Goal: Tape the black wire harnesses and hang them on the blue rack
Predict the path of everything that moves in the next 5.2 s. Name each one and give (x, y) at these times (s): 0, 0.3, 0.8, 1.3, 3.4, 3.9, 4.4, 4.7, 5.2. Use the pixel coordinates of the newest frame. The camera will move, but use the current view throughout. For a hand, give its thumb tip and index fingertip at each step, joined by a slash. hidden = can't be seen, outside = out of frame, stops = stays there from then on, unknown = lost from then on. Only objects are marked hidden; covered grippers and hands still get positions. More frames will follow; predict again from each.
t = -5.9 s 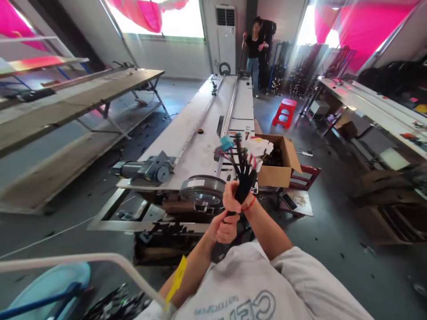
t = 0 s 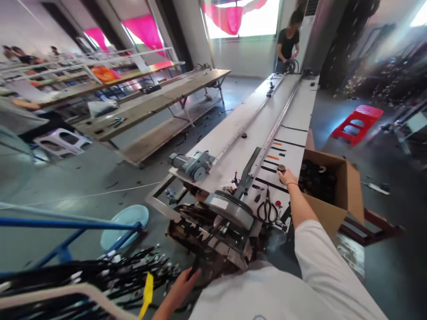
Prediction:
black wire harness with connectors: (197, 260) (194, 267) (219, 230) (212, 233) (213, 232) (214, 230) (212, 251) (215, 248) (214, 241)
left hand: (202, 268)/(201, 282) (202, 278)/(195, 285) (218, 231)/(212, 243) (215, 234)/(212, 245) (216, 234)/(218, 241) (217, 233)/(219, 241) (212, 261)/(211, 268) (219, 249)/(220, 255) (212, 231)/(220, 241)
right hand: (280, 171)/(286, 170) (275, 196)/(275, 188) (276, 201)/(292, 203) (278, 200)/(292, 203) unknown

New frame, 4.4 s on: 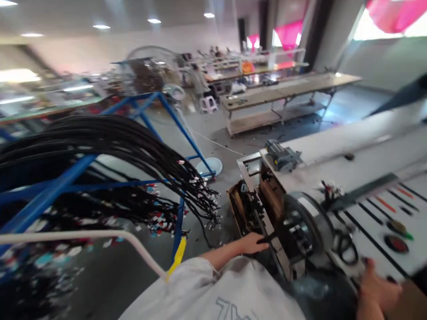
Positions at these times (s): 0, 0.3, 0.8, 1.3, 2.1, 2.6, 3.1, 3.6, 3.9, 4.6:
black wire harness with connectors: (268, 238) (273, 239) (276, 233) (277, 222) (264, 237) (268, 235) (268, 235) (268, 236) (275, 235) (268, 233)
left hand: (266, 246)/(261, 250) (277, 244)/(273, 248) (279, 224)/(280, 238) (275, 206)/(273, 207) (263, 249)/(257, 248) (269, 237)/(265, 244) unknown
right hand: (364, 254)/(384, 267) (366, 259)/(388, 278) (367, 259)/(391, 281) (367, 259)/(394, 283) (365, 259)/(393, 282) (366, 259)/(391, 280) (372, 261)/(392, 282) (366, 260)/(391, 282) (366, 261)/(391, 282) (369, 262)/(389, 281)

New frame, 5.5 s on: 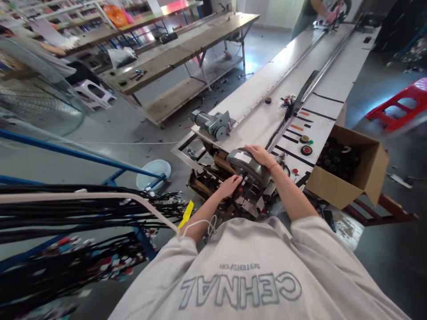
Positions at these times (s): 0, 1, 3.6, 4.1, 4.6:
black wire harness with connectors: hidden (227, 169) (240, 189) (235, 183) (237, 180)
black scissors: (282, 163) (258, 210) (281, 166) stops
right hand: (245, 146)/(245, 154) (253, 191)/(253, 208) (308, 149)/(309, 144) (246, 190)/(241, 184) (239, 186)/(236, 183)

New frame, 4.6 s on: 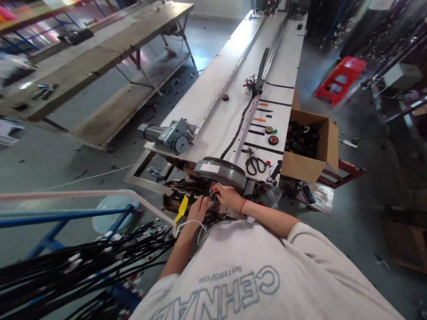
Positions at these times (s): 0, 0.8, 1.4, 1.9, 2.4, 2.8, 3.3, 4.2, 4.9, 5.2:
black wire harness with connectors: (212, 190) (216, 207) (213, 209) (216, 201) (215, 208) (214, 207) (217, 198) (219, 185) (217, 200) (216, 201)
left hand: (209, 198)/(210, 202) (215, 216)/(214, 222) (212, 211)/(214, 215) (216, 202)/(215, 205) (213, 220)/(211, 226) (214, 211)/(214, 216) (218, 201)/(217, 200) unknown

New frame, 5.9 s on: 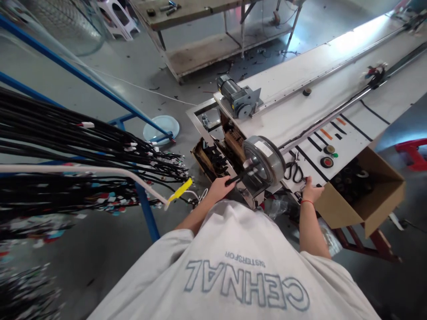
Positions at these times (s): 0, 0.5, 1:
left hand: (235, 183)/(233, 186) (240, 180)/(240, 181) (223, 191)/(222, 192)

